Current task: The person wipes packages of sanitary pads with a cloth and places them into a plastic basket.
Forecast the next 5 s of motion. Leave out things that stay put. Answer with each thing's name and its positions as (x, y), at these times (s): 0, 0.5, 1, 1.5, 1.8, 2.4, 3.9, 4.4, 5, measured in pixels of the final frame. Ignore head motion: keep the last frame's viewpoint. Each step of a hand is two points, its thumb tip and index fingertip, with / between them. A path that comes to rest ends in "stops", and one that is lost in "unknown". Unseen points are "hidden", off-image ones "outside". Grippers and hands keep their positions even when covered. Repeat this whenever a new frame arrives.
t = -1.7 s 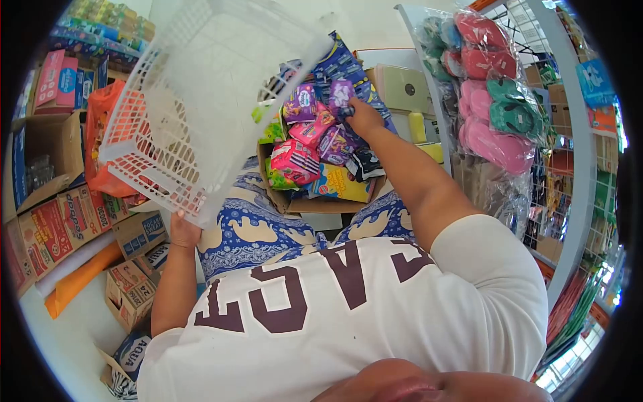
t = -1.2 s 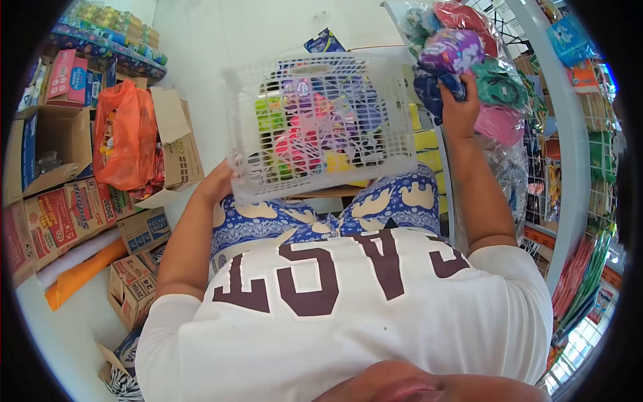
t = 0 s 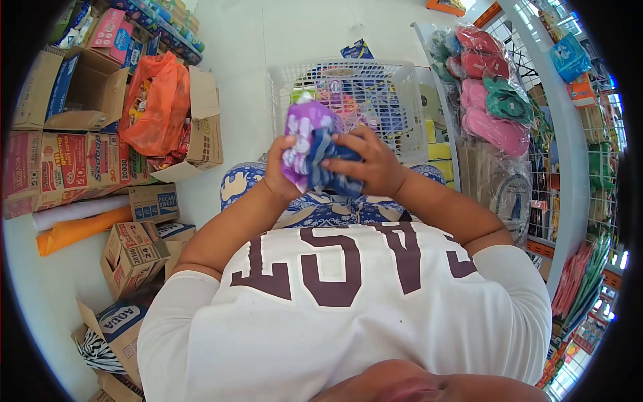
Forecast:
blue plaid cloth: (334, 163) (319, 152) (347, 113) (323, 123) (355, 111) (339, 127) (329, 152) (334, 134) (353, 125)
purple sanitary pad pack: (304, 139) (288, 113) (280, 118) (280, 126) (281, 114) (274, 109) (297, 113) (287, 114) (301, 128)
left hand: (282, 133)/(322, 126) (266, 111)/(301, 104) (259, 112)/(289, 104) (253, 116)/(285, 104) (270, 109)/(283, 102) (269, 106)/(258, 97) (294, 114)/(277, 100) (278, 111)/(292, 103) (276, 120)/(311, 110)
right hand: (340, 178)/(323, 164) (330, 171)/(308, 164) (362, 104)/(347, 89) (315, 178)/(316, 122) (351, 135)/(352, 103) (343, 152)/(341, 107) (331, 165)/(323, 133) (339, 157)/(324, 124) (359, 111)/(336, 110)

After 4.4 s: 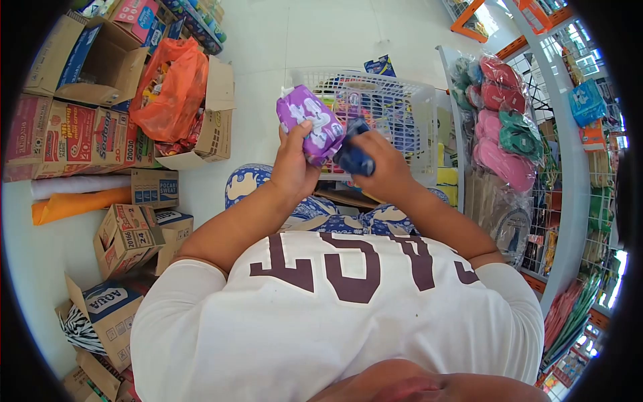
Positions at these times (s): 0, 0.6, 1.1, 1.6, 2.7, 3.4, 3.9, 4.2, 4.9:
blue plaid cloth: (355, 151) (375, 146) (383, 133) (362, 141) (360, 137) (350, 158) (351, 156) (356, 150) (348, 159)
purple sanitary pad pack: (309, 124) (323, 142) (302, 145) (311, 148) (315, 152) (323, 175) (326, 158) (317, 153) (324, 157)
left hand: (303, 120)/(316, 113) (301, 130)/(335, 124) (288, 132)/(314, 132) (283, 139)/(336, 122) (281, 146)/(331, 127) (334, 176)/(339, 136) (337, 190)/(334, 123) (311, 141)/(315, 127) (320, 143)/(336, 143)
right hand: (355, 174)/(346, 140) (383, 133)/(359, 128) (400, 113)/(399, 104) (363, 133)/(357, 121) (358, 138)/(359, 125) (364, 172)/(344, 142) (367, 173)/(338, 154) (366, 165)/(356, 136) (363, 179)/(338, 152)

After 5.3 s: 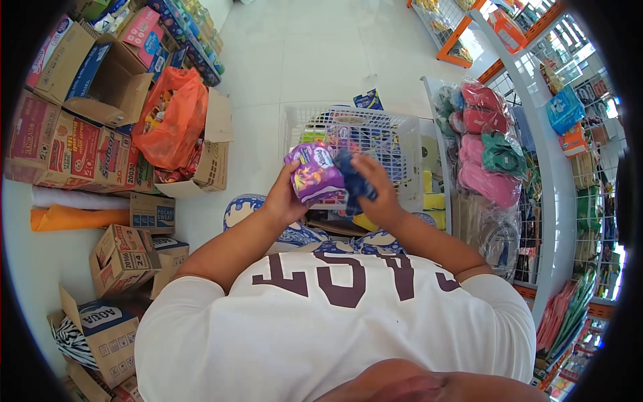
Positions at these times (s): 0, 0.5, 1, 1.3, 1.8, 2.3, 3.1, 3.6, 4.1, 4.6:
white plastic basket: (353, 157) (353, 157) (353, 157) (353, 157) (352, 156) (328, 128) (349, 146) (351, 152) stops
blue plaid cloth: (354, 181) (358, 174) (367, 185) (360, 197) (359, 195) (374, 206) (421, 197) (365, 191) (352, 174) (367, 171)
purple sanitary pad pack: (316, 173) (317, 180) (331, 170) (329, 135) (317, 135) stops
purple sanitary pad pack: hidden hidden hidden hidden (371, 159) (371, 159) (389, 193) (324, 179) (314, 180) (318, 173)
left hand: (298, 160)/(318, 159) (306, 170)/(323, 171) (323, 161)/(333, 160) (307, 147)/(290, 144) (293, 178)/(278, 171) (265, 160)/(267, 160) (292, 179)/(292, 179) (318, 174)/(318, 160) (297, 168)/(313, 162) (300, 162)/(313, 152)
right hand: (362, 190)/(353, 160) (363, 189)/(359, 154) (371, 191)/(365, 167) (366, 202)/(360, 182) (365, 201)/(361, 181) (382, 215)/(371, 200) (428, 204)/(406, 190) (374, 194)/(355, 180) (357, 188)/(341, 162) (364, 171)/(359, 157)

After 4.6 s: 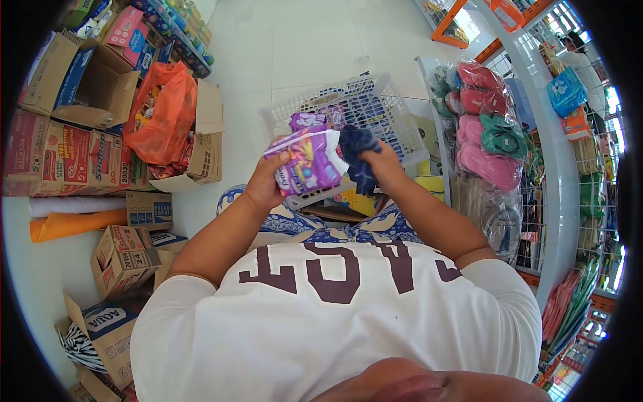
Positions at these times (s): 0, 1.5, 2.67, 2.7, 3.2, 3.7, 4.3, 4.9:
white plastic basket: (344, 135) (344, 135) (344, 135) (344, 135) (341, 136) (360, 122) (333, 105) (281, 143)
blue plaid cloth: (360, 156) (348, 165) (391, 184) (391, 184) (383, 189) (381, 210) (599, 176) (573, 182)
purple sanitary pad pack: (305, 161) (301, 161) (311, 156) (207, 168) stops
left hand: (285, 150)/(300, 138) (298, 162)/(310, 133) (322, 178)/(302, 120) (320, 175)/(300, 121) (291, 182)/(287, 167) (271, 164)/(268, 135) (203, 170)/(207, 129) (184, 217)/(181, 181)
right hand: (356, 156)/(351, 141) (351, 176)/(342, 152) (406, 191)/(407, 186) (404, 193)/(406, 187) (376, 180)/(373, 176) (378, 184)/(377, 188) (576, 163)/(586, 125) (579, 95)/(600, 98)

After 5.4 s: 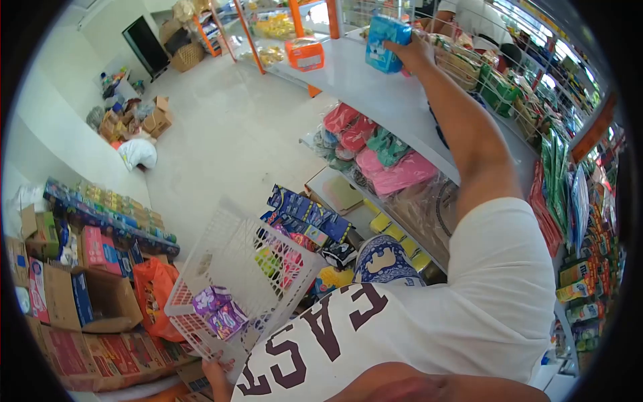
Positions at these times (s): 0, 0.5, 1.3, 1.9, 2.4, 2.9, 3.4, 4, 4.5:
white plastic basket: (241, 286) (220, 301) (222, 286) (222, 289) (223, 295) (213, 303) (211, 291) (212, 289) (207, 334)
blue sanitary pad pack: (387, 44) (312, 208) (306, 249) stops
orange and white pad pack: (408, 63) (332, 203) (245, 241) stops
orange sanitary pad pack: (304, 54) (301, 52) (295, 49) (275, 102) (315, 264) (320, 269) (263, 261) stops
cardboard box of assorted packs: (303, 261) (303, 261) (303, 261) (303, 261) (303, 261) (303, 261) (299, 266) (291, 263) (256, 255)
left hand: (217, 358)/(206, 346) (221, 370)/(210, 360) (221, 366)/(208, 354) (221, 367)/(210, 356) (219, 364)/(209, 358) (220, 370)/(209, 362) (218, 364)/(209, 357) (223, 359)/(215, 356) (237, 393)/(227, 393)
right hand: (383, 46)/(400, 36) (298, 217)/(298, 205) (286, 67)/(291, 43) (278, 133)/(276, 119) (336, 277)/(332, 275) (338, 278)/(337, 275) (336, 244)/(335, 240) (311, 217)/(312, 232) (265, 212)/(276, 216)

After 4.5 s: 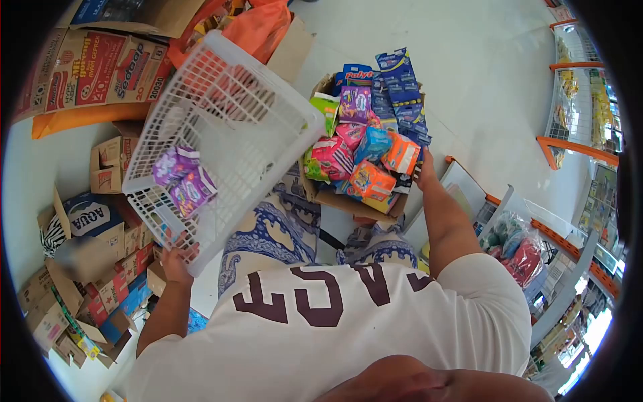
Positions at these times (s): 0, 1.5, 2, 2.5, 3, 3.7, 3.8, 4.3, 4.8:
white plastic basket: (219, 149) (325, 227) (217, 152) (238, 119) (246, 111) (251, 111) (246, 115) (249, 119) (245, 125)
blue plaid cloth: hidden outside (429, 236) (352, 182) (358, 189) (398, 195) (402, 195) (402, 188) (405, 144)
cardboard box of assorted packs: (364, 146) (346, 149) stops
left hand: (180, 252)/(169, 228) (177, 280)/(179, 252) (167, 230)/(160, 211) (189, 169)/(186, 156) (202, 161)/(209, 161) (214, 175)/(222, 172) (212, 182)/(214, 177) (222, 192)/(225, 188) (228, 204)/(221, 190)
right hand: (424, 146)/(419, 152) outside (410, 313)/(401, 291) (337, 217)/(323, 182) (345, 216)/(344, 180) (387, 220)/(385, 195) (390, 221)/(389, 197) (393, 215)/(393, 193) (369, 192)/(382, 173)

